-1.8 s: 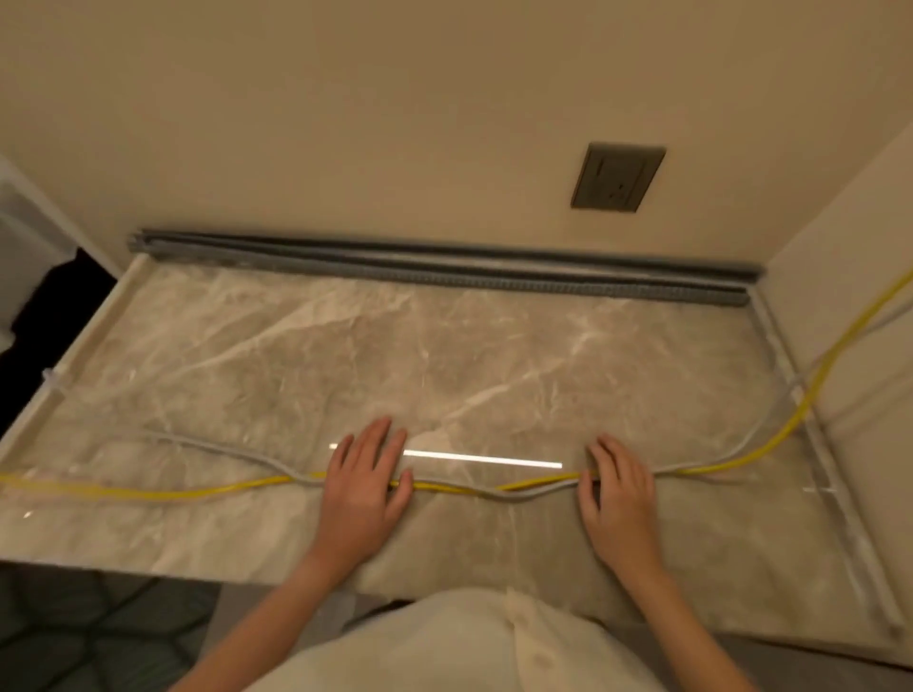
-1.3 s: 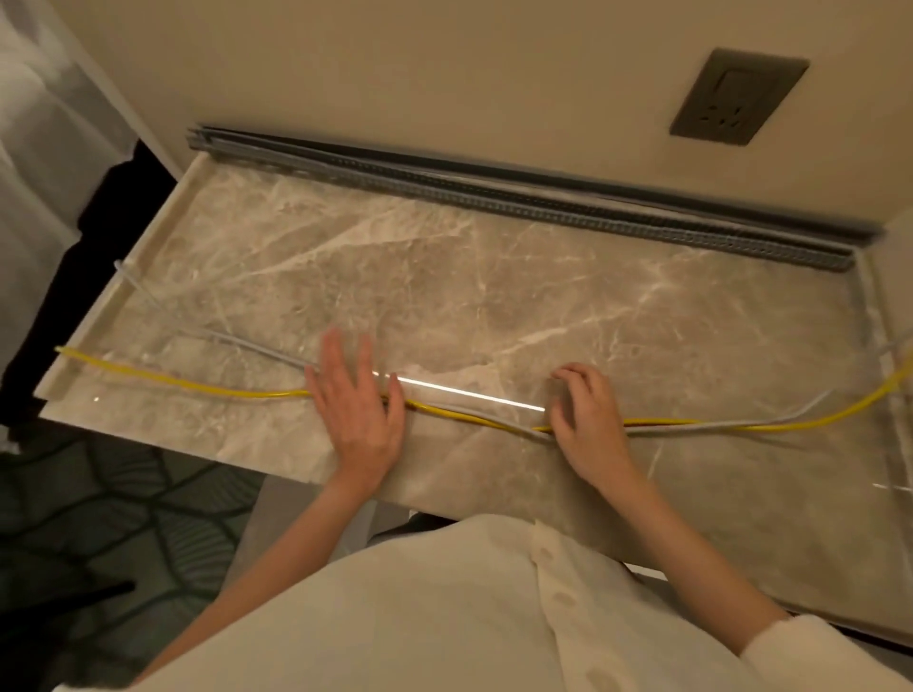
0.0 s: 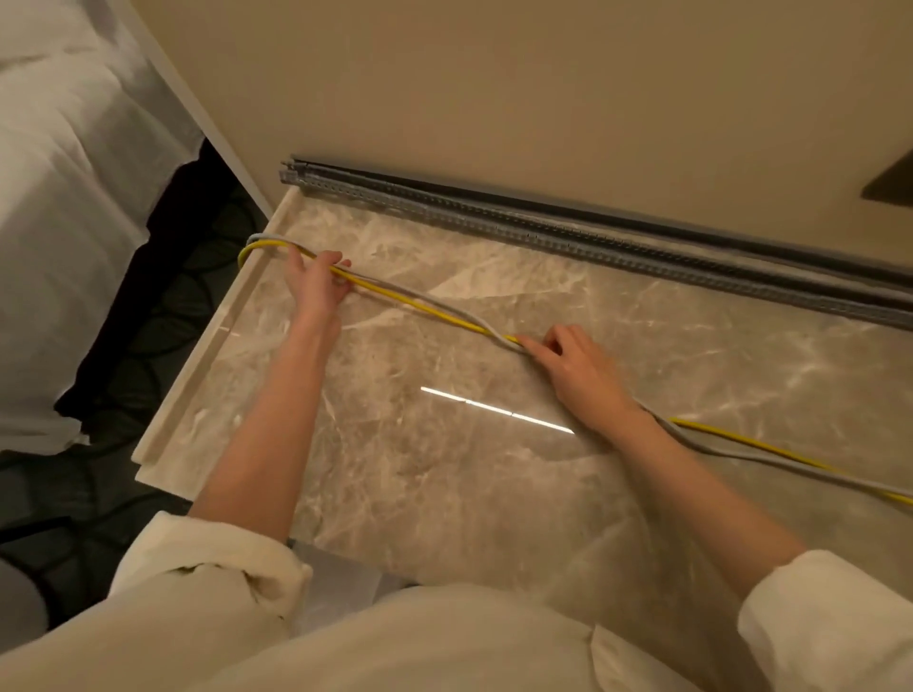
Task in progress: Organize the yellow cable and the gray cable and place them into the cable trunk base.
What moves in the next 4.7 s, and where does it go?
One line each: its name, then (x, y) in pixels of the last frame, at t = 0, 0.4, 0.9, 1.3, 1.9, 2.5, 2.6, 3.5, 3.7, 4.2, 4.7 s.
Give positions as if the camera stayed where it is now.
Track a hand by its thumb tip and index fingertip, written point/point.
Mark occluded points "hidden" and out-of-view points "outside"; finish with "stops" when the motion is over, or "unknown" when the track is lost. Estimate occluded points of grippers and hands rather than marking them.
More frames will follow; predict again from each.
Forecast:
yellow and gray cable bundle: hidden (541, 284) (582, 296) (669, 350) (692, 319) (718, 263) (724, 247) (707, 272) (709, 273) (678, 275) (679, 277)

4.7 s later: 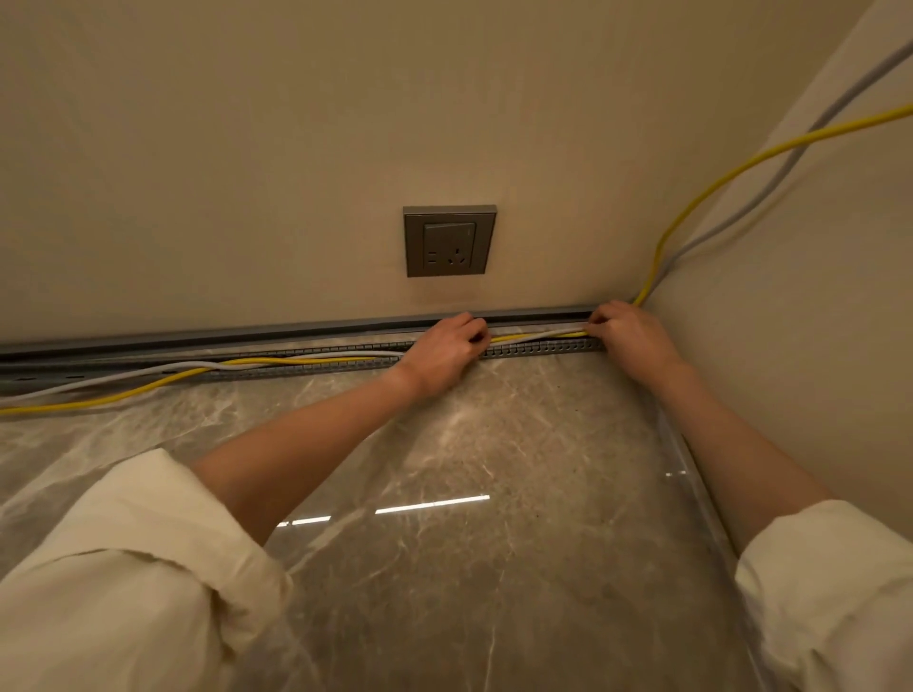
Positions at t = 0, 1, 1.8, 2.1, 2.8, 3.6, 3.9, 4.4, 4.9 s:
yellow and gray cable bundle: (364, 357) (358, 357) (298, 362) (276, 362) (266, 362) (262, 361) (256, 363) (242, 364) (211, 365)
left hand: (465, 354)/(484, 333) (467, 366)/(483, 341) (147, 409)/(145, 370) (48, 430)/(39, 393) outside outside outside outside outside
right hand: (607, 340)/(597, 334) (595, 400)/(586, 344) (339, 412)/(309, 363) (213, 410)/(187, 380) (164, 382)/(167, 363) (164, 371)/(168, 358) (174, 367)/(168, 353) (125, 394)/(104, 363) (35, 384)/(27, 379)

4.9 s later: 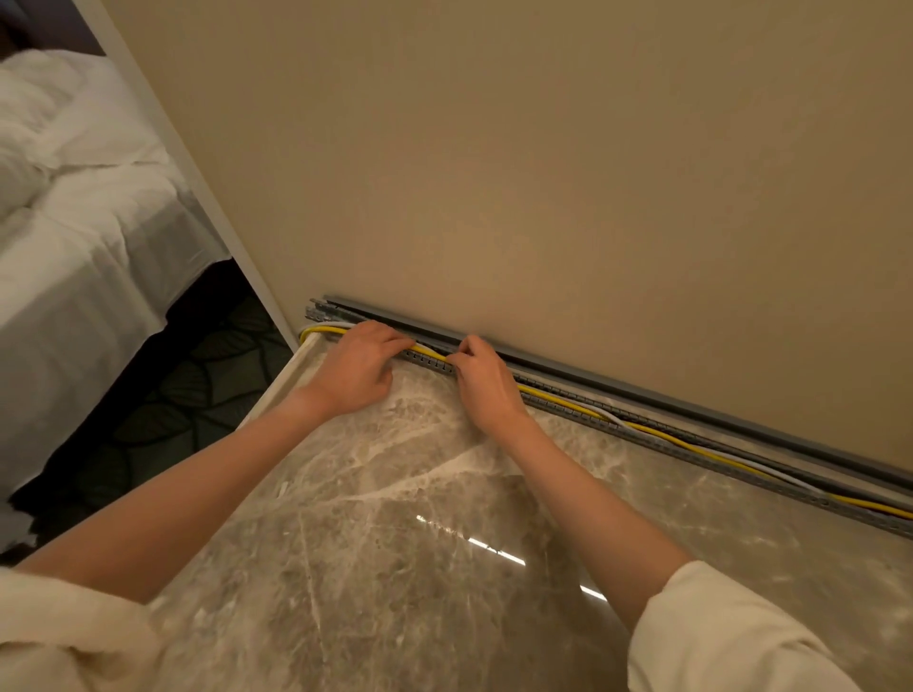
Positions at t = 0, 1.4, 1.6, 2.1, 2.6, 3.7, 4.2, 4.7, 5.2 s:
yellow and gray cable bundle: (621, 422) (591, 417) (591, 418) (589, 417) (591, 415) (593, 417) (591, 415) (596, 416) (623, 412)
left hand: (384, 370)/(408, 341) (299, 332)/(304, 329) (294, 326)/(303, 326) (288, 303)/(300, 303) (295, 338)/(306, 333) (298, 301)/(305, 309) (333, 332)/(337, 314) (346, 345)/(341, 330) (364, 356)/(367, 333)
right hand: (465, 376)/(459, 368) (448, 371)/(434, 361) (445, 369)/(431, 358) (448, 370)/(431, 355) (451, 371)/(430, 354) (452, 371)/(430, 356) (453, 370)/(430, 353) (454, 373)/(432, 352) (510, 418)/(489, 374)

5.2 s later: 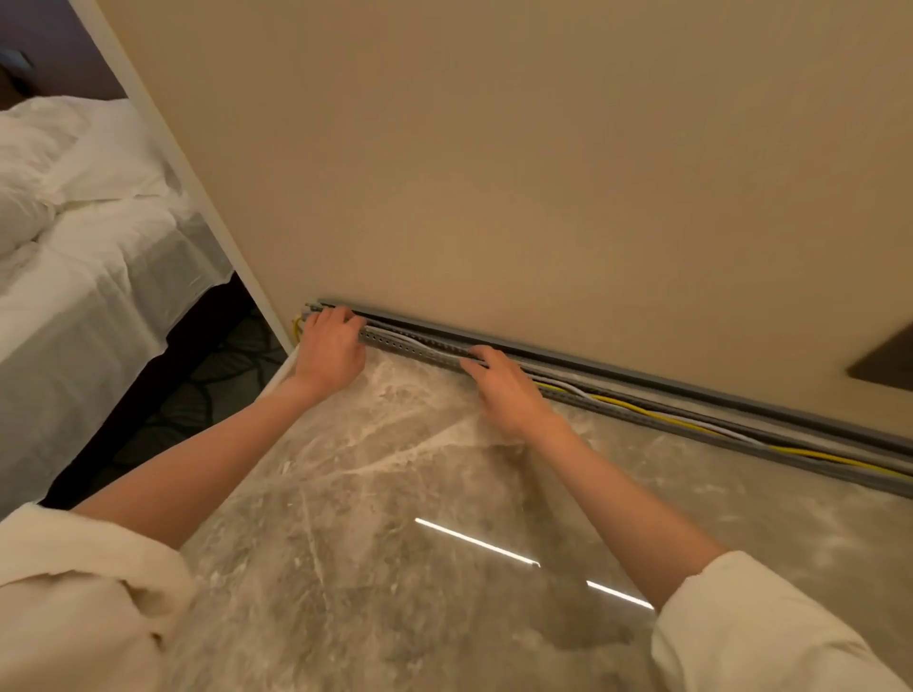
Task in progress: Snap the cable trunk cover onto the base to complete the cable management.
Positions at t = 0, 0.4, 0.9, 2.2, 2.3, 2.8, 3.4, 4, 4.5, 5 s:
yellow and gray cable bundle: (599, 398) (642, 412) (642, 412) (642, 412) (642, 412) (642, 412) (642, 412) outside outside outside
gray slotted cable trunk base: (599, 407) (599, 407) (599, 407) (599, 407) (599, 407) (599, 407) (599, 407) (556, 405) (559, 403) (560, 395)
gray smooth cable trunk cover: (606, 374) (606, 374) (648, 378) (612, 379) (611, 378) (561, 382) (582, 404) (582, 395) (591, 391) (591, 383)
left hand: (355, 348)/(357, 328) (514, 388)/(529, 360) (705, 421)/(731, 395) (693, 401)/(680, 382) (677, 398)/(668, 381) (793, 460)/(782, 427) outside/(908, 472) outside outside outside
right hand: (486, 395)/(466, 357) (713, 469)/(708, 412) outside outside outside outside outside outside outside outside

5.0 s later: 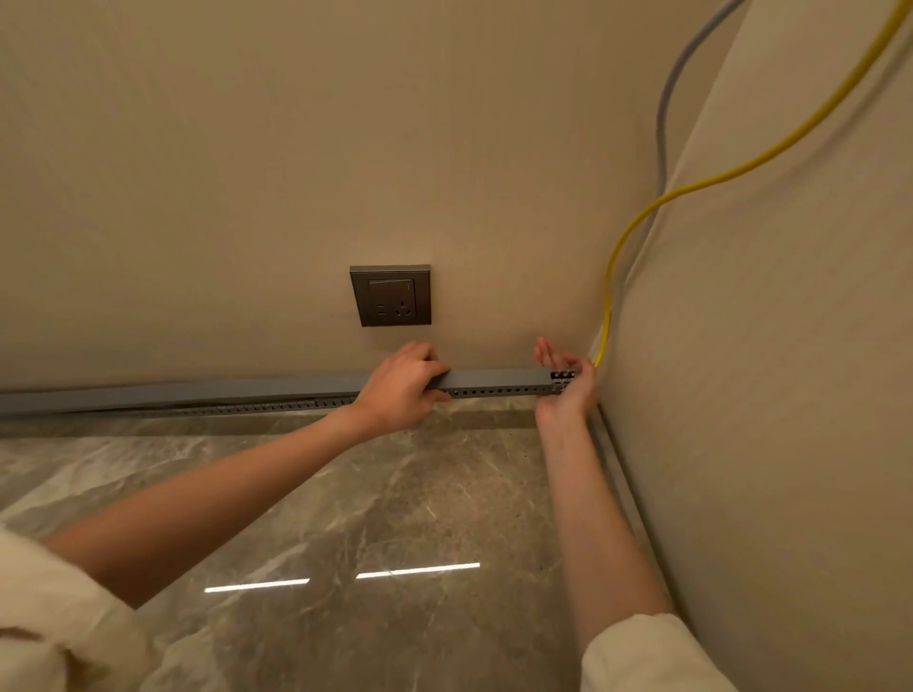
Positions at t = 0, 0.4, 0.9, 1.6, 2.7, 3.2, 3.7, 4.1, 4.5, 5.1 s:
yellow and gray cable bundle: (609, 307) (614, 293) (617, 293) (622, 300) (624, 310) (623, 311) (618, 323) (624, 326) (626, 334) (588, 410)
gray slotted cable trunk base: (292, 407) (291, 401) (283, 408) (309, 404) (307, 409) (309, 409) (299, 421) (282, 440) (218, 459) (104, 472)
gray smooth cable trunk cover: (292, 387) (287, 384) (289, 376) (295, 384) (303, 387) (305, 389) (300, 395) (296, 407) (263, 409) (209, 427)
left hand: (449, 392)/(447, 369) (453, 386)/(434, 384) (477, 371)/(456, 371) (495, 389)/(478, 385) (485, 400)/(491, 368) (480, 394)/(485, 376) (469, 405)/(477, 379) (418, 416)/(404, 397) (348, 427)/(350, 392) (91, 452)/(105, 409)
right hand: (573, 360)/(566, 360) (590, 353)/(574, 348) (597, 353)/(581, 348) (625, 364)/(593, 369) unknown

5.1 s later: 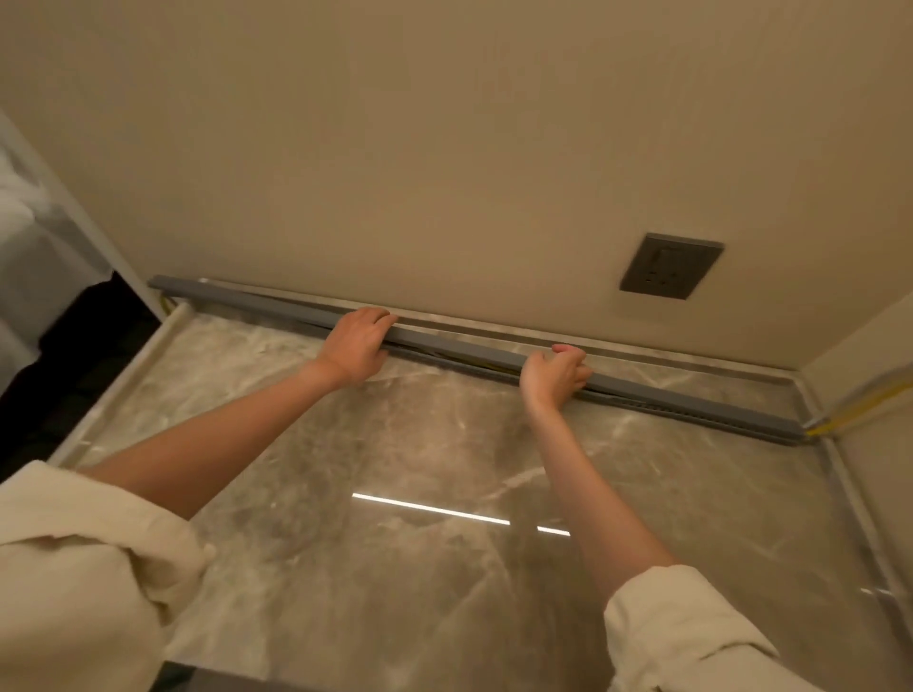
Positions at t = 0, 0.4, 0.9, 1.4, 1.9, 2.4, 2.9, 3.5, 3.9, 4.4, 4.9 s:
yellow and gray cable bundle: (849, 411) (140, 297) (299, 327) (439, 353) (456, 358) hidden hidden hidden hidden hidden hidden
gray slotted cable trunk base: (471, 368) (454, 366) (417, 356) (413, 356) (419, 357) (400, 357) (229, 314) (291, 335) (422, 368) (410, 382) (407, 381)
gray smooth cable trunk cover: (471, 352) (453, 349) (415, 341) (410, 334) (416, 339) (398, 342) (229, 299) (288, 321) (412, 352) (398, 362) (397, 361)
left hand: (379, 353)/(388, 320) (267, 326)/(278, 294) (228, 311)/(234, 292) (223, 295)/(224, 286) (206, 307)/(210, 283) (204, 303)/(203, 292) (191, 311)/(197, 286) (162, 298)/(173, 281) (173, 313)/(180, 296) (190, 302)/(162, 320) (185, 296)/(162, 322)
right hand: (538, 360)/(556, 352) (377, 336)/(382, 320) (275, 311)/(281, 302) (270, 298)/(283, 295) (271, 303)/(285, 309) (242, 322)/(255, 294) (253, 314)/(258, 305) (185, 266)/(203, 319) (205, 294)/(206, 325) (209, 311)/(209, 324) (206, 300)/(212, 318)

